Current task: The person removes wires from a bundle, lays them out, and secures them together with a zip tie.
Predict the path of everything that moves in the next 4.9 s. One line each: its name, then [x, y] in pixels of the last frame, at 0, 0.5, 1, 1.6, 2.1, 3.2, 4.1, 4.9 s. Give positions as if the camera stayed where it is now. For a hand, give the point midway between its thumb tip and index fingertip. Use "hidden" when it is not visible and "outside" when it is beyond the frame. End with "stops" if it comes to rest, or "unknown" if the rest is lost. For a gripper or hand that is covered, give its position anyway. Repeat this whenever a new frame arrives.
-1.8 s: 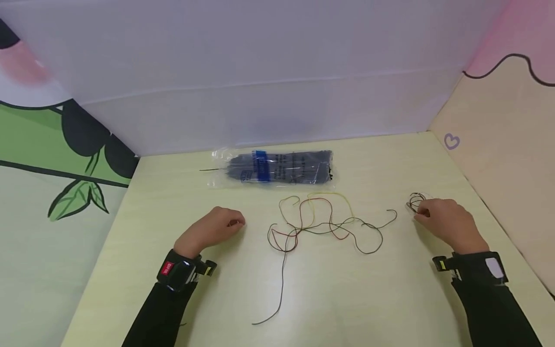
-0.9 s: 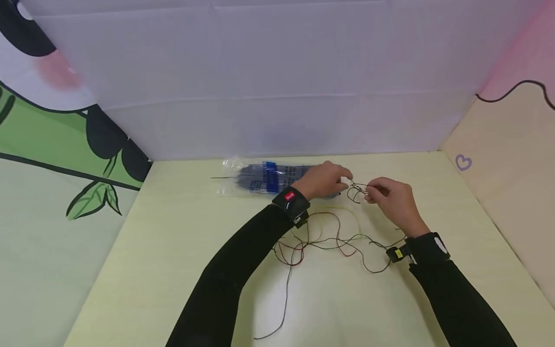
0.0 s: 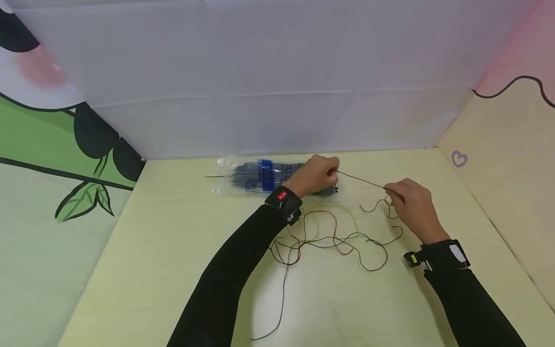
dark brown wire: [382, 193] [380, 180] [353, 189] [330, 227] [324, 232] [327, 227] stops
thin white wire: [351, 205] [351, 205] [351, 205] [351, 205] [351, 205] [349, 206] [341, 199] [338, 220]
left hand: [323, 173] [296, 173] [262, 196] [227, 234] [236, 252] [257, 233] [324, 192] [267, 223]
right hand: [377, 191] [398, 185] [393, 189] [415, 226] [392, 240] [347, 199] [337, 198] [387, 222]

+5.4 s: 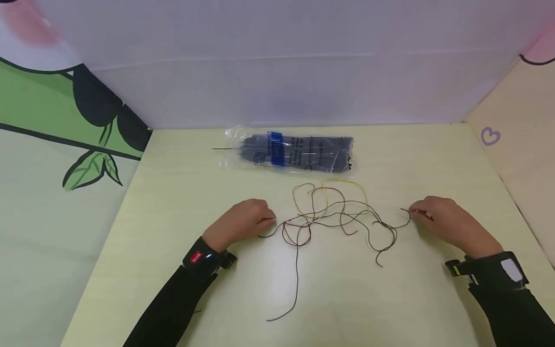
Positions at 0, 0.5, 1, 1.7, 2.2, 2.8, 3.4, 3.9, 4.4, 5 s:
bunch of colored wires: [328, 216] [310, 217] [320, 218] [325, 215] [322, 214] [306, 211] [305, 210] [303, 210] [304, 209] [307, 208]
left hand: [263, 224] [275, 210] [294, 225] [274, 216] [274, 214] [279, 214] [276, 209] [278, 208] [281, 207] [260, 204]
right hand: [404, 213] [313, 218] [327, 219] [354, 214] [345, 219] [291, 217] [292, 213] [296, 214] [299, 215] [324, 213]

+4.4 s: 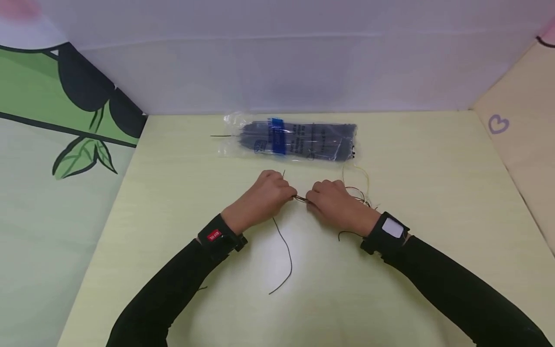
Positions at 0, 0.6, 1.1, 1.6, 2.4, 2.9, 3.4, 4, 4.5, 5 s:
bunch of colored wires: [305, 200] [309, 198] [320, 197] [331, 189] [327, 191] stops
black zip tie: hidden hidden hidden hidden hidden hidden [351, 156] [361, 162] [364, 154] [372, 166]
left hand: [282, 198] [261, 194] [259, 196] [270, 191] [277, 196] [278, 196] [278, 196] stops
right hand: [301, 206] [326, 204] [357, 202] [377, 189] [357, 157] [355, 161] [351, 163] [365, 169] [362, 161] [377, 173]

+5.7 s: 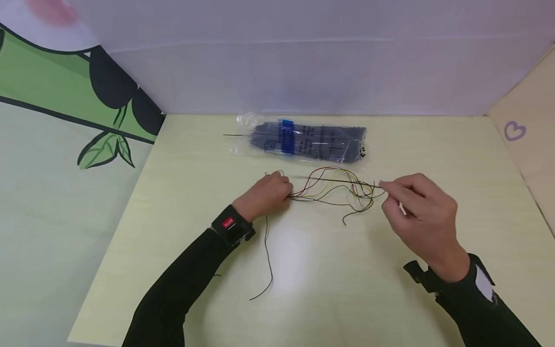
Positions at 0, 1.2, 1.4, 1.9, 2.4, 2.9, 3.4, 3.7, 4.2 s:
bunch of colored wires: [324, 191] [323, 192] [307, 194] stops
black zip tie: [349, 182] [321, 214] [314, 212] [313, 214] [309, 214] [306, 213] [307, 215] [305, 216] [303, 206]
left hand: [278, 197] [277, 200] [277, 189] [272, 192] [268, 192] [266, 192] [265, 191] [263, 193] [264, 184]
right hand: [379, 190] [340, 227] [333, 227] [330, 231] [325, 231] [325, 233] [325, 235] [322, 238] [318, 234]

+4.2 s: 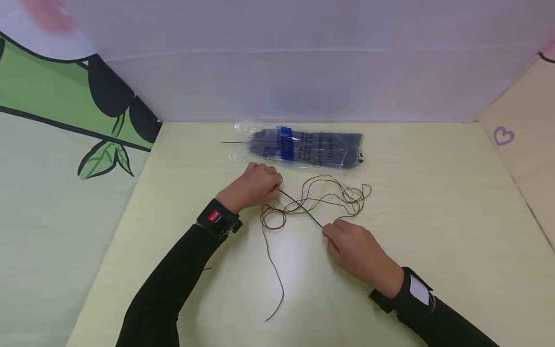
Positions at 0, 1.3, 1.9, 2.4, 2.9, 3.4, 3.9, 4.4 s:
black zip tie: [304, 210] [303, 216] [293, 219] [289, 221] [292, 220] [291, 225] stops
left hand: [265, 190] [269, 187] [271, 179] [276, 179] [282, 185] [284, 190] [289, 194] [291, 195]
right hand: [320, 238] [321, 248] [304, 241] [291, 236] [290, 206] stops

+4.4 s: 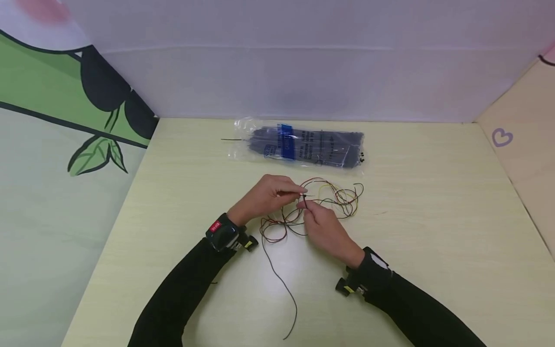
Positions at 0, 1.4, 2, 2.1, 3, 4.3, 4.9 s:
black zip tie: [294, 227] [293, 220] [295, 214] [297, 207] [319, 190] [316, 230] [320, 246]
left hand: [293, 194] [292, 194] [287, 202] [285, 203] [274, 210] [265, 212] [266, 209]
right hand: [292, 208] [301, 199] [310, 193] [315, 190] [352, 172] [288, 208] [319, 206]

